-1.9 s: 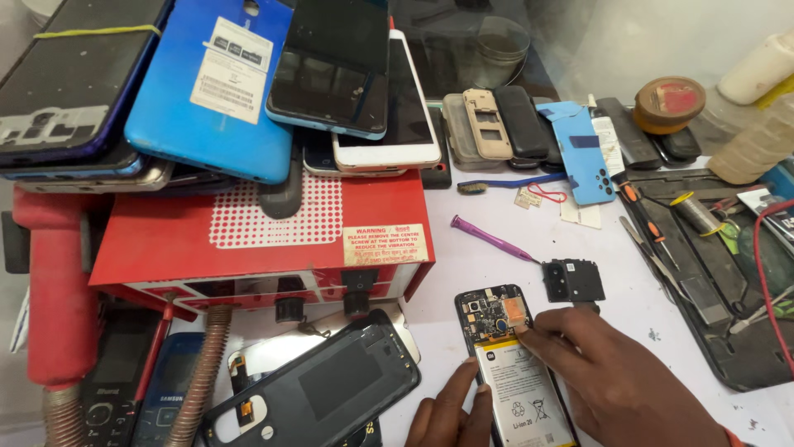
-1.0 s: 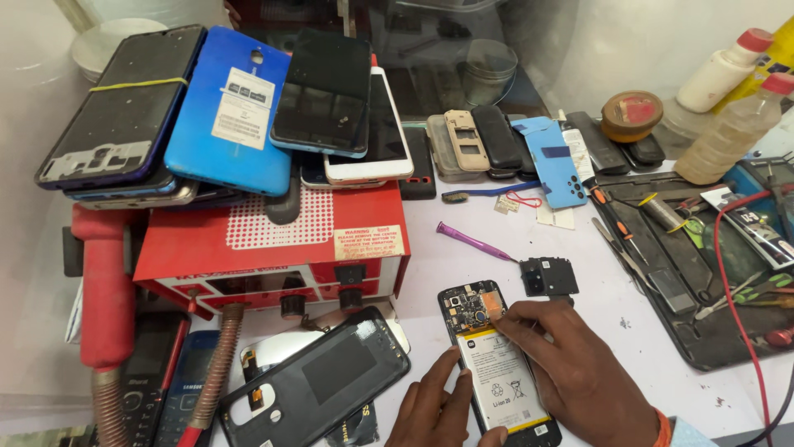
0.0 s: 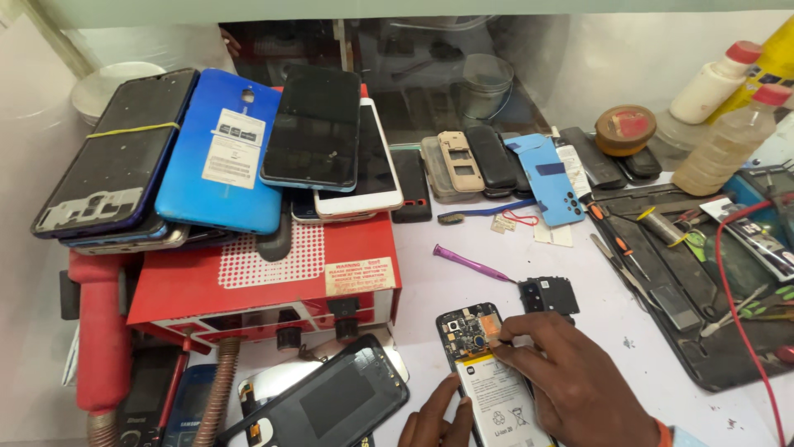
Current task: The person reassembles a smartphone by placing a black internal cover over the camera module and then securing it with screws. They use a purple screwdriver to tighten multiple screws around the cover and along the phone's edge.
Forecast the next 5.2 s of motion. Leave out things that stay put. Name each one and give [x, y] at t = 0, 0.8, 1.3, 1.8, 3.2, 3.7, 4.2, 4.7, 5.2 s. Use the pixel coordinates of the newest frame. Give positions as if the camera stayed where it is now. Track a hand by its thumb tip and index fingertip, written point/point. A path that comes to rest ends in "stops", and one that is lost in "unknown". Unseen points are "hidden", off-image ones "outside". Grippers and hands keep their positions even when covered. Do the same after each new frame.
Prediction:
black internal camera cover plate: [550, 298] [550, 298] [550, 298] [550, 298] [545, 298] [545, 295] [512, 281] [507, 283] [489, 280]
left hand: [468, 410]/[461, 389] outside/[455, 382] [476, 443]/[455, 387] [467, 427]/[450, 389] [461, 333]/[462, 313] [472, 352]/[463, 331] [481, 351]/[461, 326] [471, 351]/[463, 338] [478, 350]/[471, 340]
right hand: [531, 373]/[501, 349] outside/[525, 410] [527, 417]/[535, 401] [536, 301]/[536, 247] [542, 298]/[530, 263] [540, 301]/[540, 286] [532, 279]/[520, 259] [526, 279]/[512, 257] [499, 266]/[487, 252]

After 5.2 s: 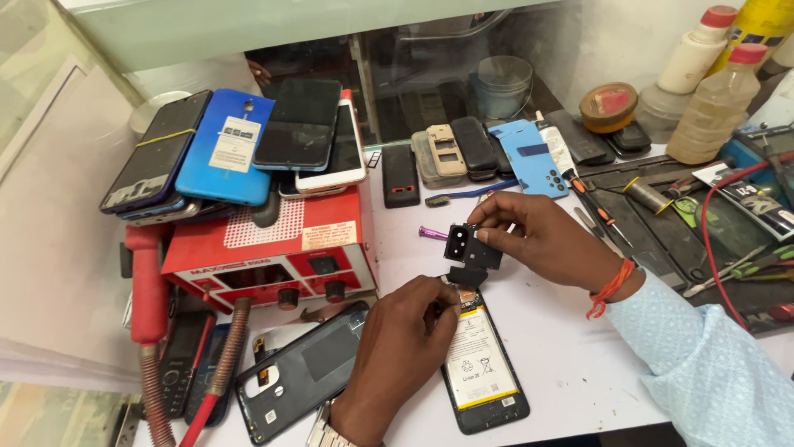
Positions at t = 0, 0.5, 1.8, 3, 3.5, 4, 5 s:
black internal camera cover plate: [473, 252] [462, 276] [450, 293] [450, 297] [448, 298] [454, 302] [456, 300]
left hand: [455, 310]/[450, 302] [444, 305]/[445, 291] [419, 275]/[419, 266] [461, 354]/[439, 327] [472, 360]/[451, 337] [457, 339]/[448, 326] [458, 355]/[447, 327]
right hand: [481, 239]/[471, 228] [463, 254]/[450, 252] [448, 281]/[441, 268] [455, 290]/[447, 281] [456, 294]/[447, 283] [454, 295]/[443, 285] [462, 282]/[461, 276]

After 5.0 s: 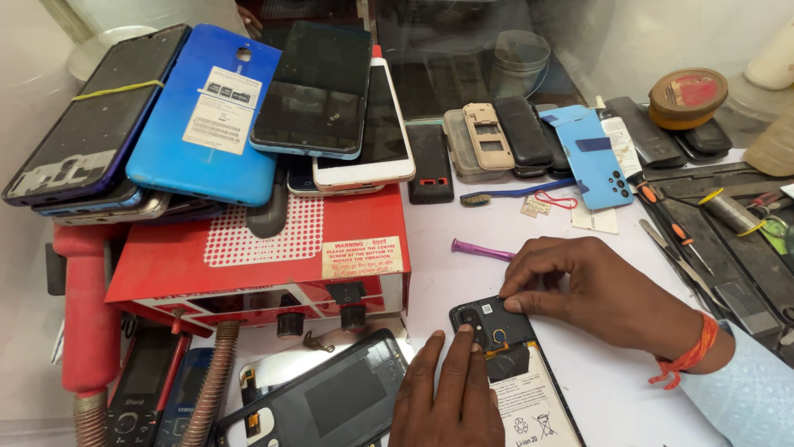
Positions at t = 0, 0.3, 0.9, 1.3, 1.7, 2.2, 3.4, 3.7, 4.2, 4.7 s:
right hand: [505, 309]/[501, 299] [506, 311]/[499, 300] [506, 329]/[521, 320] [513, 333]/[529, 325] [505, 327]/[519, 311] [502, 337]/[519, 327] [494, 335]/[488, 317] [506, 347]/[493, 332] [508, 356]/[520, 345] [505, 346]/[507, 338]

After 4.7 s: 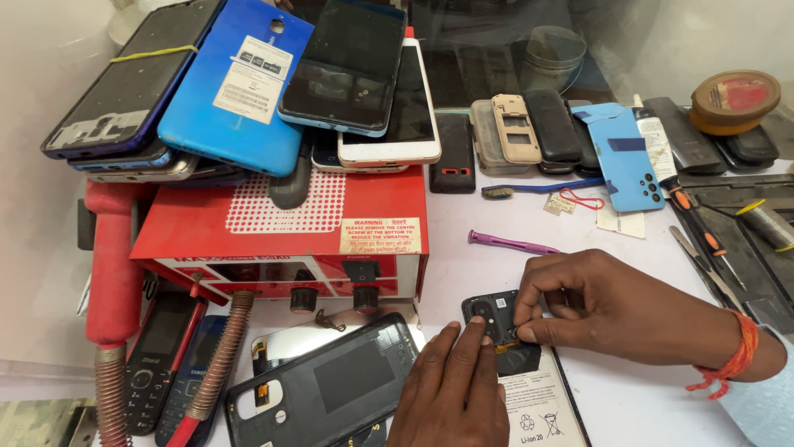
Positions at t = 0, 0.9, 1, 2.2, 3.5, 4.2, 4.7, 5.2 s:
black internal camera cover plate: [501, 322] [500, 322] [500, 322] [497, 322] [501, 336] [522, 372] stops
left hand: [499, 386]/[484, 346] [495, 386]/[482, 343] [496, 386]/[481, 343] [488, 382]/[478, 343] [489, 394]/[478, 360] [504, 402]/[495, 377] stops
right hand: [519, 345]/[522, 337] [516, 331]/[512, 334] [513, 335]/[509, 331] [506, 332]/[510, 326] [543, 379]/[539, 357] [561, 401]/[572, 384] [568, 410]/[563, 397] [570, 401]/[578, 386]

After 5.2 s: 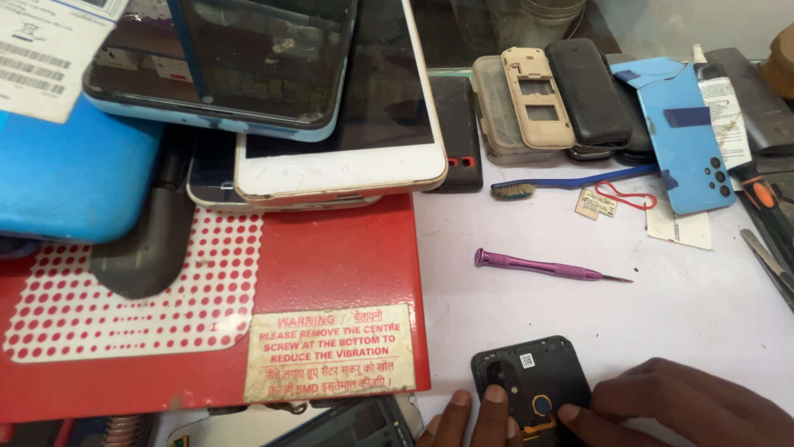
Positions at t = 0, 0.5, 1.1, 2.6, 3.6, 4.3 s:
black internal camera cover plate: [531, 386] [529, 382] [508, 365] [500, 354] stops
left hand: [510, 422]/[500, 394] [510, 418]/[500, 396] [500, 434]/[483, 393] [475, 424]/[471, 384] [481, 413]/[481, 383] [477, 425]/[472, 381]
right hand: [588, 424]/[597, 406] [562, 423]/[578, 405] [581, 412]/[544, 380] [576, 394]/[555, 364] [561, 418]/[538, 381] [546, 418]/[556, 378]

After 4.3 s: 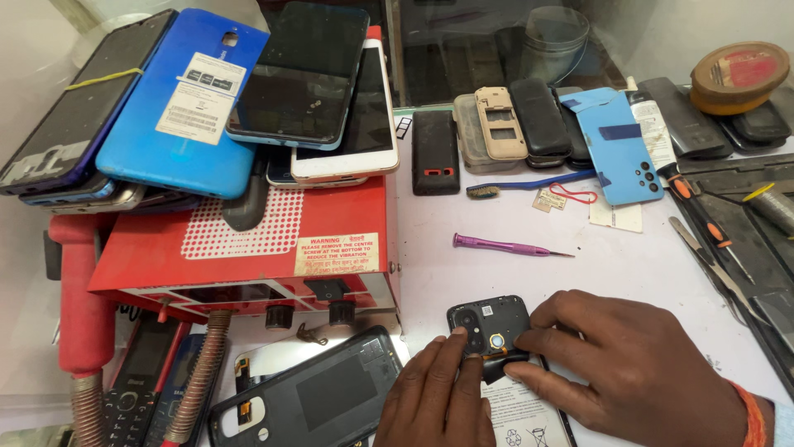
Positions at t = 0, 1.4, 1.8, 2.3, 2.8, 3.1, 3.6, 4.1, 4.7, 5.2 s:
left hand: [474, 398]/[469, 361] [485, 386]/[486, 368] [484, 387]/[486, 366] [473, 381]/[479, 358] [471, 384]/[468, 349] [469, 386]/[466, 345] [466, 384]/[465, 347] [474, 386]/[459, 340] [498, 399]/[469, 356] [446, 375]/[440, 341]
right hand: [520, 377]/[530, 346] [534, 389]/[522, 358] [530, 389]/[519, 352] [521, 379]/[508, 348] [538, 355]/[509, 330] [544, 357]/[512, 338] [537, 369]/[506, 340] [542, 339]/[511, 310] [518, 386]/[497, 345] [586, 297]/[555, 270]

